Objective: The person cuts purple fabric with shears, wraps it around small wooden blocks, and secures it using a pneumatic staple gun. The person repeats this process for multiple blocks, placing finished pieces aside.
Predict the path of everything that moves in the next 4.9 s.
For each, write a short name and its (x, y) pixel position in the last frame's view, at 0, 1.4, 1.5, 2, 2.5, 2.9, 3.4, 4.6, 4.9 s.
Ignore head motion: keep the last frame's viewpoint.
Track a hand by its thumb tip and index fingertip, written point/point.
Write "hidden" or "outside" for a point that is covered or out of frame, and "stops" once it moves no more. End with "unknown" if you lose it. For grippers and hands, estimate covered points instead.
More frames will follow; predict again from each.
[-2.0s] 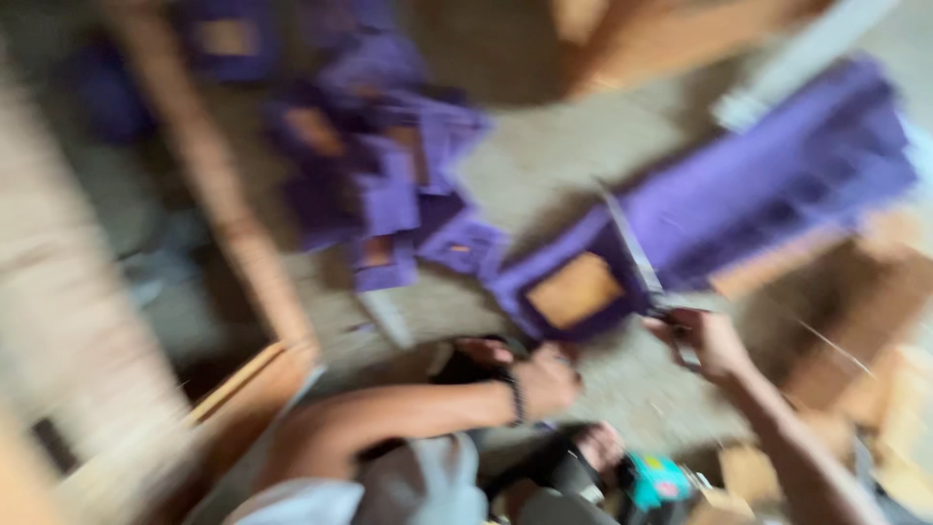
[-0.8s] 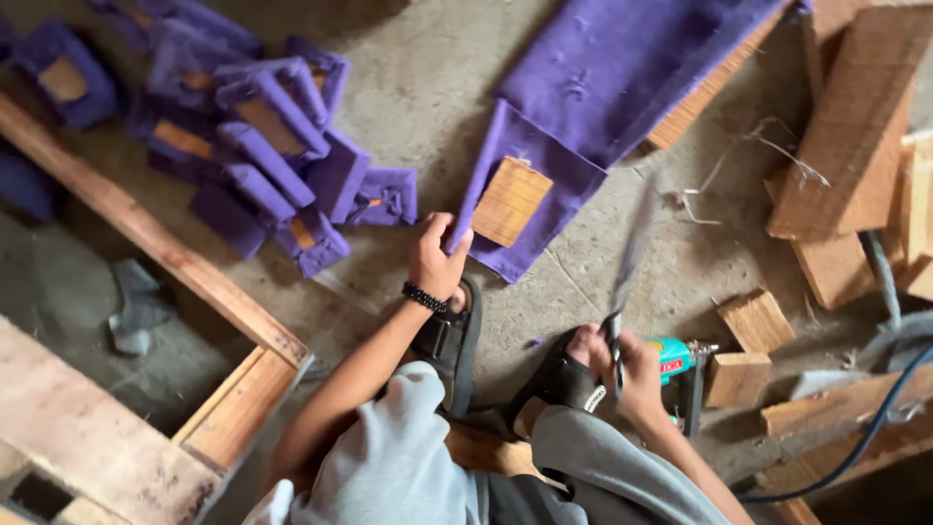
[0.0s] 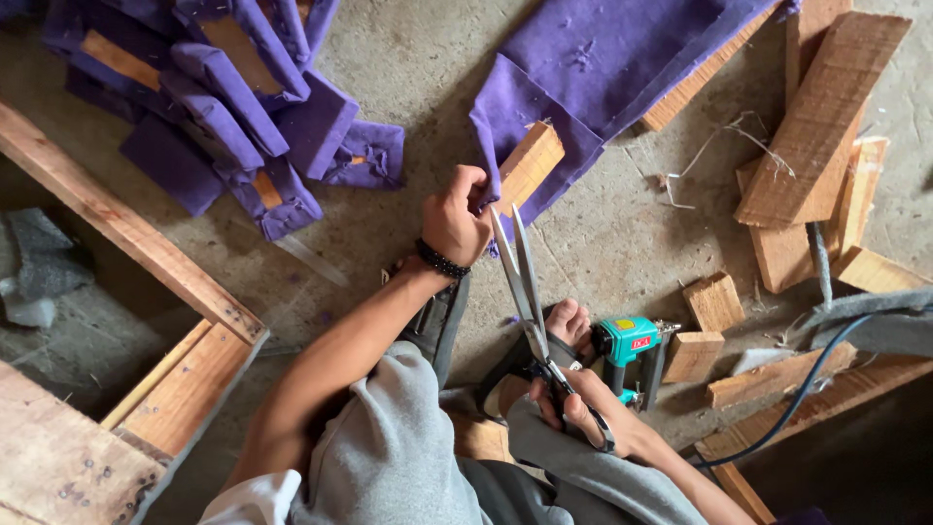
large metal shears: (534, 324) (543, 290) (540, 292) (556, 238) (611, 199) (634, 219) (695, 203) (632, 287) (598, 308)
small wooden block: (528, 165) (557, 155) (558, 150) (648, 168) stops
small purple fabric piece: (522, 143) (519, 151) (517, 148) (541, 160) (534, 158) (498, 169) (447, 169) (494, 152) (495, 117)
left hand: (493, 194)/(484, 178) (507, 224)/(503, 222) (508, 227)/(503, 217) (515, 242)/(516, 233) (512, 239)/(505, 227) (464, 198)/(454, 215) (392, 198)/(396, 193) (507, 150)/(511, 145) (518, 147)/(518, 141)
right hand: (575, 404)/(534, 395) (547, 350)/(528, 366) (538, 350)/(534, 376) (574, 286)/(530, 308) (600, 240)/(568, 260) (596, 265)/(603, 278) (564, 270)/(599, 209) (605, 318)/(602, 335) (584, 348)/(570, 363)

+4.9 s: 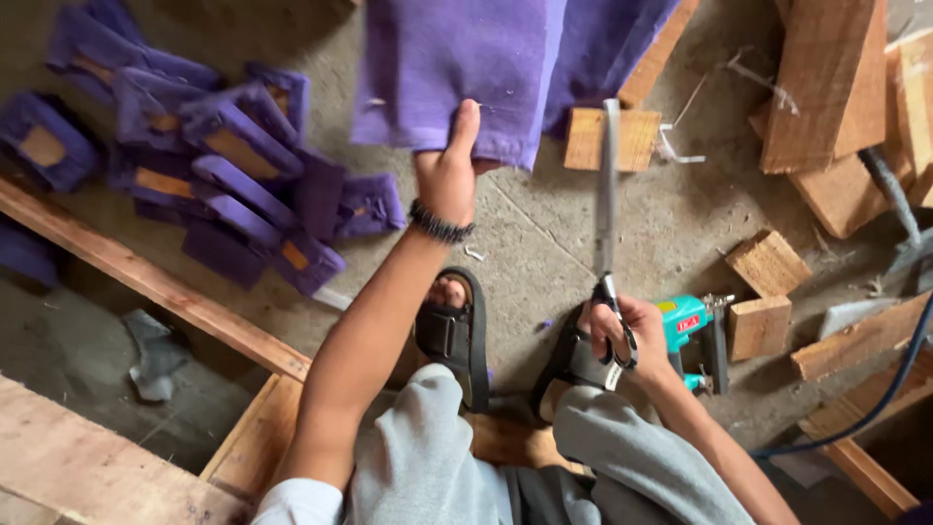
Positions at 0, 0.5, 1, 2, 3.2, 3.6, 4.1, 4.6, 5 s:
large metal shears: (606, 262) (561, 268) (537, 248) (530, 208) (549, 150) (554, 144) (564, 107) (567, 104) (575, 93)
small purple fabric piece: (455, 76) (475, 76) (479, 66) (487, 59) (498, 71) (502, 65) (505, 60) (496, 64) (494, 65)
left hand: (469, 111)/(472, 102) (516, 132)/(511, 132) (521, 134)/(521, 153) (529, 129)/(535, 153) (539, 147)/(535, 172) (536, 146)/(534, 170) (542, 148)/(523, 186) (533, 147)/(517, 181) (532, 146)/(510, 185)
right hand: (599, 308)/(590, 323) (570, 327)/(554, 328) (546, 301)/(528, 307) (531, 251)/(530, 278) (565, 193)/(546, 216) (553, 195)/(557, 222) (572, 158)/(570, 185) (581, 159)/(576, 182) (580, 149)/(591, 173)

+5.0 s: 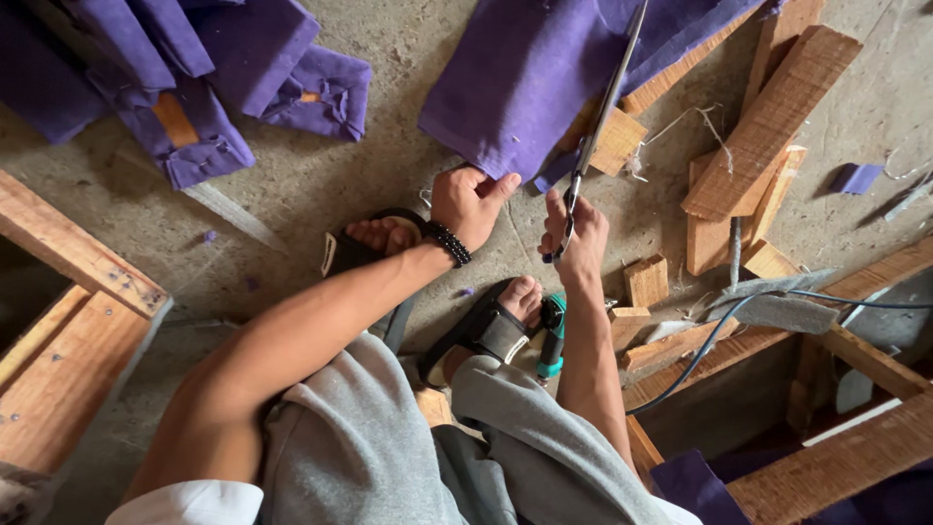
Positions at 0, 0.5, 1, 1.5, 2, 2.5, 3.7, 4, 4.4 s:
large metal shears: (588, 149) (643, 223) (665, 218) stops
small wooden block: (614, 140) (614, 140) (614, 140) (642, 152) (610, 161) (598, 276) (520, 197) stops
small purple fabric piece: (510, 88) (469, 90) (333, 111) (369, 130) (373, 246) (524, 200) (523, 184) stops
purple fabric piece with seam: hidden hidden hidden hidden (420, 175) (344, 159) stops
narrow purple fabric scrap: (555, 169) (555, 169) (644, 128) (819, 27) (819, 27) hidden hidden hidden hidden
left hand: (519, 175)/(481, 202) (439, 158)/(437, 159) (240, 147)/(249, 171) (387, 230)/(353, 225) (367, 306)/(316, 330) (477, 188)/(461, 189) (455, 213)/(444, 157) (443, 209)/(473, 159) (440, 183)/(469, 170)
right hand: (554, 193)/(553, 217) (602, 234)/(609, 249) (636, 161)/(638, 147) (601, 185)/(671, 143) (568, 193)/(623, 171) (547, 293)/(593, 274) (500, 225)/(555, 185) (534, 235)/(566, 226) (533, 243)/(540, 241)

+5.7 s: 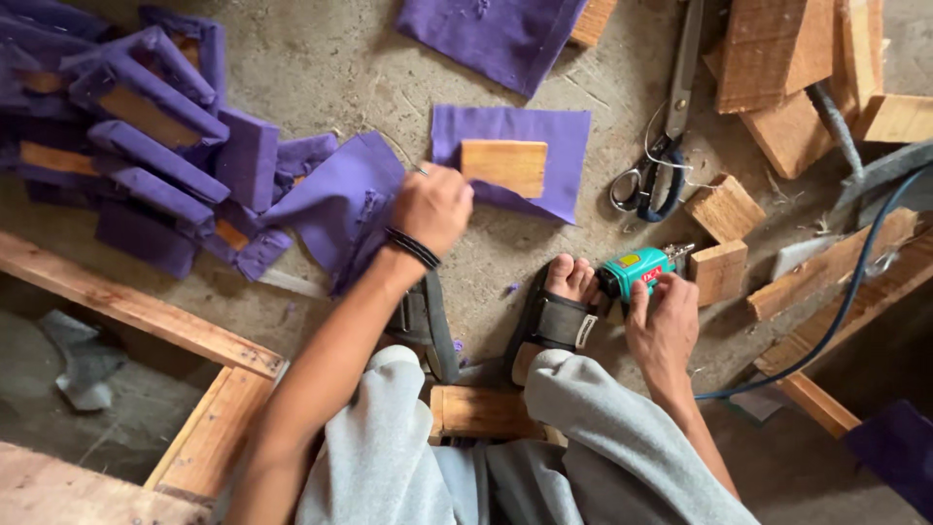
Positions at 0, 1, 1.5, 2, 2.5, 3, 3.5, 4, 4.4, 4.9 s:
small wooden block: (503, 166) (515, 175) (514, 180) (514, 180) (516, 160) (520, 145) (507, 140) (505, 140) (518, 136) (520, 129)
teal pneumatic staple gun: (639, 280) (657, 265) (657, 265) (644, 285) (590, 255) (579, 229) (612, 275) (571, 227) (562, 212) (566, 202)
small purple fabric piece: (510, 157) (519, 154) (517, 158) (512, 163) (505, 141) (504, 129) (500, 122) (491, 119) (503, 114) (504, 106)
left hand: (471, 189)/(462, 188) (467, 214)/(464, 203) (468, 211)/(462, 201) (465, 198)/(458, 196) (463, 186)/(457, 181) (474, 187)/(477, 186) (492, 205)/(484, 202) (476, 180)/(467, 170) (475, 174)/(467, 150) (465, 169)/(464, 154)
right hand: (635, 281)/(659, 271) (535, 214)/(546, 152) (575, 228)/(623, 180) (627, 312)/(675, 275) (590, 277)/(592, 273) (586, 251)/(585, 253) (628, 301)/(638, 246) (574, 255)/(584, 264) (561, 232)/(573, 242) (562, 219)/(573, 232)

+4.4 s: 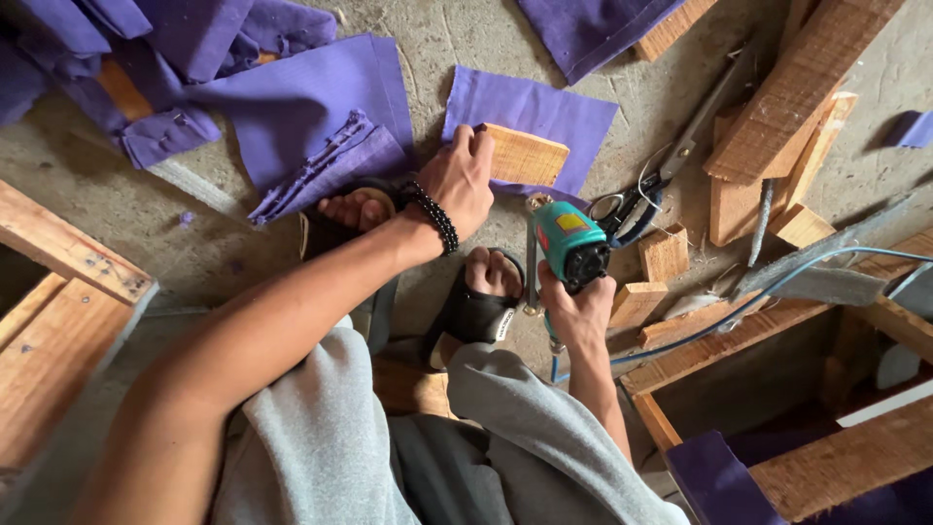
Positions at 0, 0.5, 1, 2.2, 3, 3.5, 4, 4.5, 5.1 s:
small wooden block: (525, 156) (530, 151) (530, 150) (524, 160) (524, 155) (521, 149) (525, 160) (541, 174) (526, 184)
teal pneumatic staple gun: (569, 251) (577, 244) (543, 234) (564, 227) (594, 207) (578, 215) (527, 256) (551, 281) (551, 281)
small purple fabric piece: (528, 131) (534, 125) (535, 127) (525, 145) (532, 141) (539, 140) (539, 153) (549, 172) (535, 183)
left hand: (475, 175)/(478, 149) (469, 167)/(473, 152) (462, 158)/(466, 126) (504, 164)/(494, 161) (482, 186)/(495, 135) (482, 194)/(490, 135) (521, 190)/(522, 128) (516, 174)/(537, 129) (517, 188)/(539, 166)
right hand: (547, 265)/(548, 276) (553, 254)/(552, 267) (526, 253)/(537, 255) (537, 247)/(541, 256) (569, 218)/(563, 214) (555, 235)/(557, 240) (528, 266)/(547, 246) (578, 182)/(551, 165) (555, 192)/(548, 167)

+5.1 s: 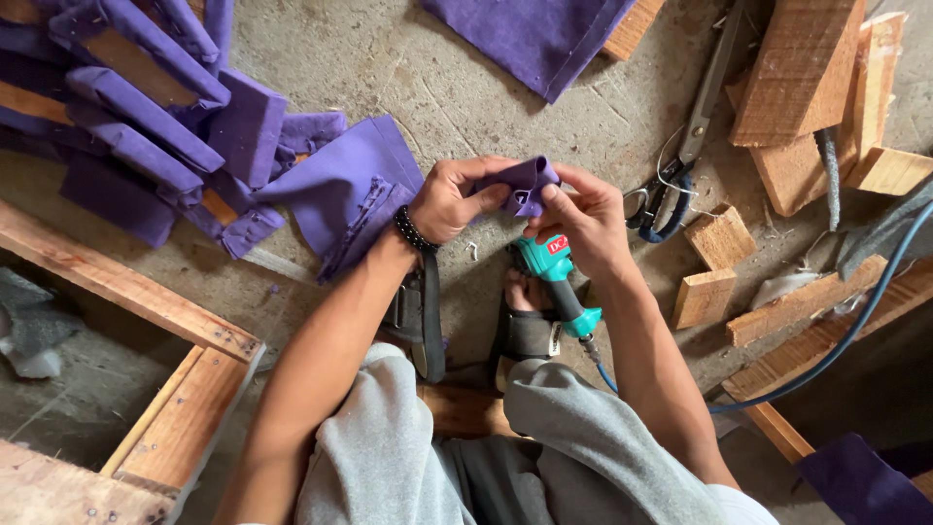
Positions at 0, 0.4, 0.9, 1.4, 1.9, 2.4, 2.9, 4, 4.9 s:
small wooden block: (525, 190) (520, 183) (516, 180) (520, 183) (520, 181) (507, 188) (511, 195) (515, 204) (511, 210)
small purple fabric piece: (525, 187) (518, 180) (515, 178) (520, 182) (520, 178) (507, 188) (510, 193) (515, 198) (511, 207)
left hand: (506, 196)/(523, 171) (519, 219)/(506, 137) (507, 185)/(501, 128) (487, 190)/(503, 132) (506, 186)/(510, 162) (469, 186)/(479, 139) (484, 195)/(498, 147) (489, 220)/(513, 194) (489, 218)/(527, 186)
right hand: (547, 190)/(538, 168) (559, 179)/(540, 163) (551, 177)/(533, 163) (550, 185)/(531, 167) (550, 186)/(534, 160) (540, 191)/(521, 178) (521, 198)/(520, 178) (522, 207)/(508, 213) (536, 195)/(516, 216)

